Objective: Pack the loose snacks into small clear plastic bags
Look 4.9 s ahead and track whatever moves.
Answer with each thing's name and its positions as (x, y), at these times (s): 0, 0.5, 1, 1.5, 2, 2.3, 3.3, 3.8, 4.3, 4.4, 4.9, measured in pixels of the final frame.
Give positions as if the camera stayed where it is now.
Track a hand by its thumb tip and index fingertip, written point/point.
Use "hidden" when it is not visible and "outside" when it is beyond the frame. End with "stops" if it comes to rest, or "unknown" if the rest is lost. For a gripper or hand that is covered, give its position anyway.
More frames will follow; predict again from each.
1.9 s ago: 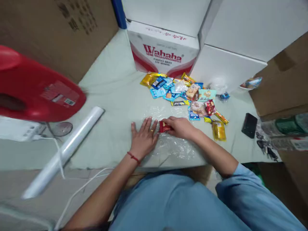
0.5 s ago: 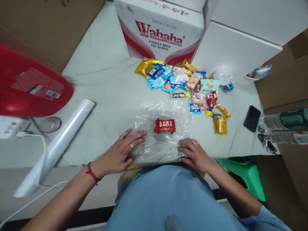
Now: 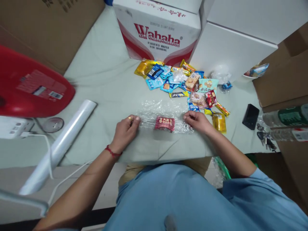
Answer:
dark red snack packet: (165, 124) (162, 124) (165, 123) (160, 122) (160, 123) (163, 124) (158, 120) (165, 120) (215, 111) (234, 99) (222, 94)
clear plastic wrap sheet: (163, 119) (159, 118) (163, 118) (155, 120) (160, 123) (169, 123) (159, 119) (166, 120) (215, 111) (234, 99) (222, 94)
left hand: (138, 118)/(138, 126) (122, 117)/(117, 109) (158, 128)/(165, 121) (157, 130)/(163, 128) (143, 121)/(138, 119) (162, 123)/(164, 122) (157, 132)/(164, 123) (163, 131)/(168, 124) (168, 136)/(170, 129) (160, 133)/(162, 129) (150, 138)/(154, 137)
right hand: (184, 117)/(183, 120) (166, 123)/(161, 119) (168, 108)/(167, 99) (164, 124)/(160, 123) (162, 132)/(156, 128) (161, 130)/(155, 130) (160, 113)/(158, 115) (168, 119)/(166, 121) (221, 111)/(219, 108) (234, 100)/(235, 101) (235, 96)/(235, 97)

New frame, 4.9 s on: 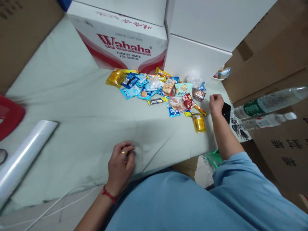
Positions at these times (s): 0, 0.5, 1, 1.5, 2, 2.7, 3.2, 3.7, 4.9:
clear plastic wrap sheet: (154, 83) (154, 83) (154, 83) (146, 132) (152, 134) (150, 137) (145, 136) (147, 133) (147, 129)
left hand: (131, 151)/(135, 149) (132, 151)/(136, 149) (132, 151)/(137, 150) (143, 141)/(136, 131) (128, 132)/(129, 135) (143, 140)/(139, 141) (137, 141)/(132, 143) (117, 135)/(115, 138) (159, 149)/(155, 144)
right hand: (210, 96)/(210, 97) (203, 89)/(200, 88) (158, 82)/(155, 79) (149, 127)/(153, 128) (159, 134)/(160, 134) (163, 128)/(163, 128) (152, 130)/(155, 132) (174, 130)/(177, 130) (161, 144)/(160, 145)

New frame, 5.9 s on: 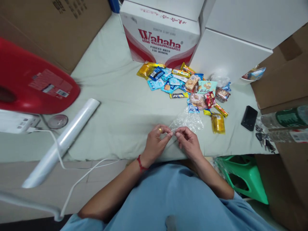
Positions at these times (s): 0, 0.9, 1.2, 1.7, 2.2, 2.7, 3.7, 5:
clear plastic wrap sheet: (185, 122) (180, 121) (172, 125) (164, 125) (160, 122) (159, 123) (160, 119) (157, 124)
golden yellow snack packet: (218, 123) (218, 123) (218, 123) (218, 123) (218, 123) (218, 123) (218, 123) (165, 119)
left hand: (172, 133)/(171, 135) (170, 123)/(165, 125) (161, 120)/(157, 123) (161, 134)/(163, 125) (145, 119)/(142, 121) (154, 131)/(138, 111) (150, 120)/(152, 111) (146, 126)/(146, 114)
right hand: (176, 132)/(176, 134) (170, 139)/(171, 143) (189, 131)/(178, 133) (164, 128)/(163, 118) (178, 123)/(177, 127) (168, 121)/(169, 113) (179, 111)/(178, 114) (168, 128)/(165, 115)

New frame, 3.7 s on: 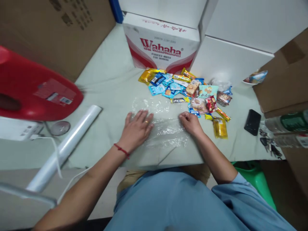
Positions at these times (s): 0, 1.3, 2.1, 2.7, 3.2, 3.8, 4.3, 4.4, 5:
clear plastic wrap sheet: (161, 124) (158, 131) (158, 131) (158, 131) (158, 131) (158, 134) (156, 127) (156, 126) (153, 124)
golden yellow snack packet: (220, 128) (165, 125) (155, 129) stops
red and cream snack packet: (211, 104) (211, 104) (210, 104) (168, 120) (161, 123) (160, 126) (160, 126) (159, 124) (157, 121)
left hand: (151, 126)/(153, 116) (147, 132)/(147, 119) (144, 131)/(142, 116) (139, 133)/(139, 120) (138, 133)/(140, 121) (135, 162)/(145, 147) (136, 146)/(144, 138) (136, 142)/(142, 139) (137, 141)/(141, 141)
right hand: (180, 116)/(179, 119) (169, 133)/(166, 120) (205, 109)/(208, 103) (174, 125)/(172, 113) (163, 128)/(157, 120) (179, 153)/(175, 147) (178, 131)/(178, 135) (175, 131)/(176, 136) (172, 129)/(169, 130)

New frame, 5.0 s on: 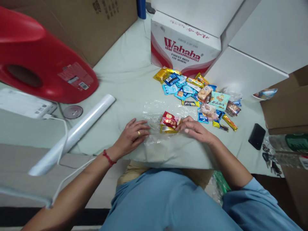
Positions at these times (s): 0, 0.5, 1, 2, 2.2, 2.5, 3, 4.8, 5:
clear plastic wrap sheet: (166, 123) (165, 117) (162, 118) (165, 119) (166, 118) (168, 119) (171, 119) (164, 127) (165, 128)
golden yellow snack packet: (169, 129) (169, 129) (169, 129) (176, 129) (177, 130) (177, 132) (178, 131) (174, 126) (175, 127)
red and cream snack packet: (170, 120) (167, 118) (164, 118) (169, 127) (170, 127) (169, 129) (171, 128) (168, 126) (168, 127)
left hand: (146, 136)/(149, 137) (149, 126)/(150, 128) (146, 124)/(151, 125) (150, 114)/(151, 121) (150, 113)/(152, 120) (144, 116)/(139, 114) (167, 125)/(165, 126) (143, 118)/(146, 116) (131, 112)/(137, 112)
right hand: (184, 130)/(179, 131) (174, 124)/(173, 125) (163, 114)/(167, 106) (170, 134)/(171, 130) (172, 124)/(173, 127) (172, 125)/(173, 127) (174, 123)/(175, 125) (176, 133)/(164, 130) (174, 134)/(164, 132)

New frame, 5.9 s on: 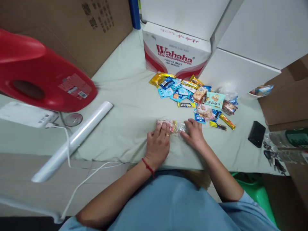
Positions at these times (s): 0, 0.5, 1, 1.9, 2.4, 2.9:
clear plastic wrap sheet: (171, 127) (161, 125) (159, 127) (179, 135) (217, 118) (239, 109)
golden yellow snack packet: (170, 126) hidden hidden (179, 137) (217, 120) (238, 109)
red and cream snack packet: (165, 126) (161, 125) (159, 127) (177, 131) (217, 116) (240, 107)
left hand: (166, 138)/(170, 124) (164, 136)/(170, 128) (148, 138)/(153, 137) (180, 139)/(177, 132) (151, 144)/(153, 139) (152, 144)/(156, 142)
right hand: (182, 130)/(184, 123) (166, 118)/(167, 119) (153, 135)/(161, 125) (184, 141)/(185, 129) unknown

